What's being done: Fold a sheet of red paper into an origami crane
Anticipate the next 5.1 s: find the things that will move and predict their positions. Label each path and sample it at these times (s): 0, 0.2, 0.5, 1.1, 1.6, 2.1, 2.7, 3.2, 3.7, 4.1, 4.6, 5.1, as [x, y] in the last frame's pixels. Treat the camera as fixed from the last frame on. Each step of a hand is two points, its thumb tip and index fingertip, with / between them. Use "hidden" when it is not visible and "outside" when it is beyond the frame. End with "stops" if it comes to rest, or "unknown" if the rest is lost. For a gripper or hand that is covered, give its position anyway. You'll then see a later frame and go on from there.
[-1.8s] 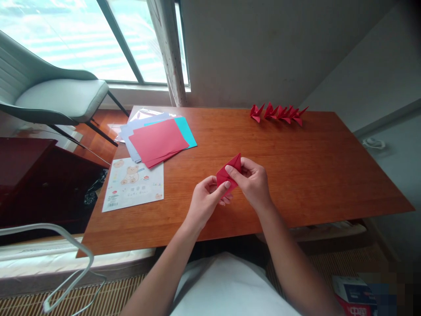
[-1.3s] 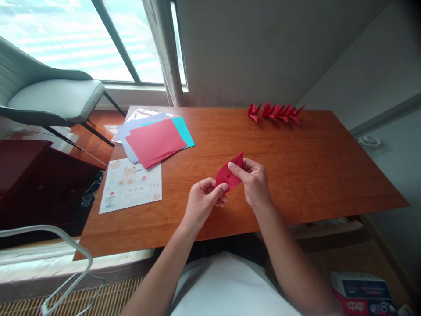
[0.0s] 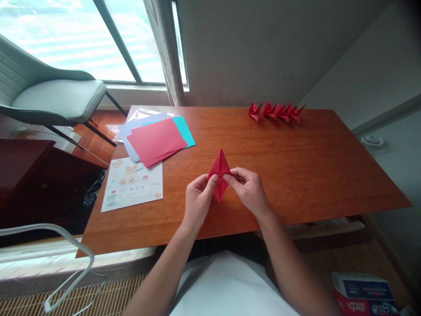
red folded origami paper: [220, 175] [220, 175] [222, 173] [217, 176] [221, 175] [221, 177] [214, 176] [218, 177] [225, 187] [226, 182] [222, 178] [221, 178]
left hand: [219, 177]/[222, 180] [217, 177]/[218, 181] [218, 177]/[212, 170] [219, 180]/[222, 174] [228, 193]/[231, 176] [229, 185]/[230, 187] [216, 182]/[219, 179] [218, 179]/[222, 177] [225, 183]/[228, 188] [226, 185]/[231, 182] [221, 180]/[227, 180] [217, 179]/[224, 184]
right hand: [223, 176]/[222, 180] [223, 177]/[221, 179] [226, 177]/[224, 182] [223, 180]/[217, 178] [226, 179]/[224, 171] [223, 169]/[219, 163] [227, 193]/[218, 195] [233, 190]/[226, 187] [218, 175]/[224, 181] [219, 171]/[223, 176] [225, 176]/[224, 176] [224, 181]/[227, 161]

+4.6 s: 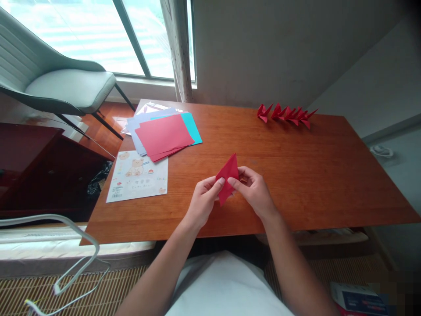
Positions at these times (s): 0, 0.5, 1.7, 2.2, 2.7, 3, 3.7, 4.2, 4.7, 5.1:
red folded origami paper: [228, 177] [227, 178] [220, 172] [227, 178] [221, 175] [221, 173] [225, 176] [229, 180] [229, 185] [229, 184]
left hand: [227, 180]/[232, 180] [222, 179]/[229, 183] [228, 181]/[226, 177] [227, 180]/[232, 179] [222, 176]/[228, 179] [219, 178]/[223, 181] [224, 177]/[230, 177] [226, 181]/[225, 186] [227, 182]/[227, 191] [226, 180]/[224, 194]
right hand: [231, 176]/[229, 176] [230, 180]/[233, 161] [234, 173]/[233, 164] [232, 162]/[231, 156] [229, 185]/[221, 183] [227, 197]/[215, 196] [230, 179]/[229, 178] [232, 179]/[229, 179] [229, 184]/[226, 183] [228, 184]/[225, 180]

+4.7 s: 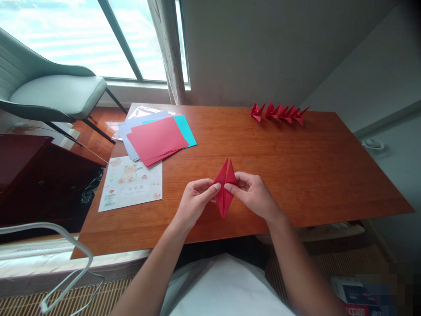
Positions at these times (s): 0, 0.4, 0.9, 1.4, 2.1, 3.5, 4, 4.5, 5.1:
red folded origami paper: [225, 187] [225, 186] [227, 182] [229, 182] [232, 183] [227, 190] [228, 183] [224, 177] [224, 177]
left hand: [223, 184]/[223, 194] [222, 182]/[220, 196] [230, 193]/[227, 199] [235, 197]/[230, 199] [233, 198]/[229, 201] [225, 190]/[225, 194] [221, 185]/[220, 183] [213, 176]/[215, 173] [216, 189]/[224, 182]
right hand: [225, 186]/[222, 185] [224, 186]/[221, 182] [224, 183]/[222, 182] [223, 179]/[226, 184] [235, 162]/[237, 177] [237, 173]/[235, 185] [240, 173]/[237, 176] [235, 173]/[235, 176] [231, 187]/[225, 182]

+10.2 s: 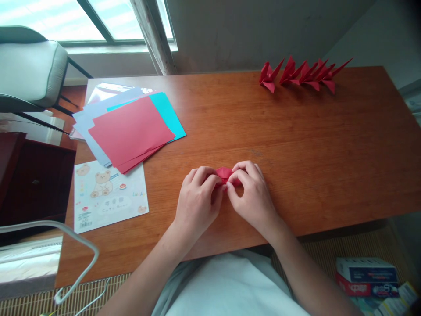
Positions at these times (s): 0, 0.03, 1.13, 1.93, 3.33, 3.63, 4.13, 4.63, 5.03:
left hand: [221, 184]/[223, 186] [220, 184]/[223, 186] [220, 182]/[222, 186] [220, 182]/[221, 185] [212, 184]/[224, 177] [206, 187]/[225, 179] [214, 197]/[226, 187] [215, 201]/[227, 189] [209, 197]/[219, 192]
right hand: [233, 183]/[230, 187] [233, 183]/[230, 187] [233, 184]/[230, 186] [242, 180]/[230, 178] [231, 181]/[228, 178] [235, 181]/[228, 178] [233, 179]/[229, 171] [237, 181]/[234, 179] [241, 184]/[234, 176]

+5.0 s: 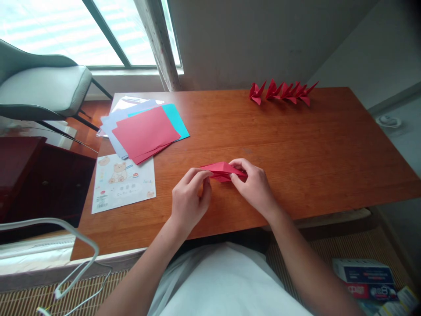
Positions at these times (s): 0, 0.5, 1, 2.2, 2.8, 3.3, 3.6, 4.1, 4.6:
left hand: [207, 182]/[215, 177] [215, 186]/[229, 167] [227, 181]/[227, 167] [209, 179]/[210, 167] [211, 184]/[221, 175] [215, 182]/[221, 178] [215, 177]/[219, 176] [215, 175]/[218, 176] [215, 173]/[219, 175]
right hand: [233, 175]/[228, 168] [233, 170]/[232, 162] [220, 186]/[223, 161] [229, 169]/[222, 165] [225, 176]/[219, 176] [225, 179]/[221, 181] [225, 174]/[221, 178] stops

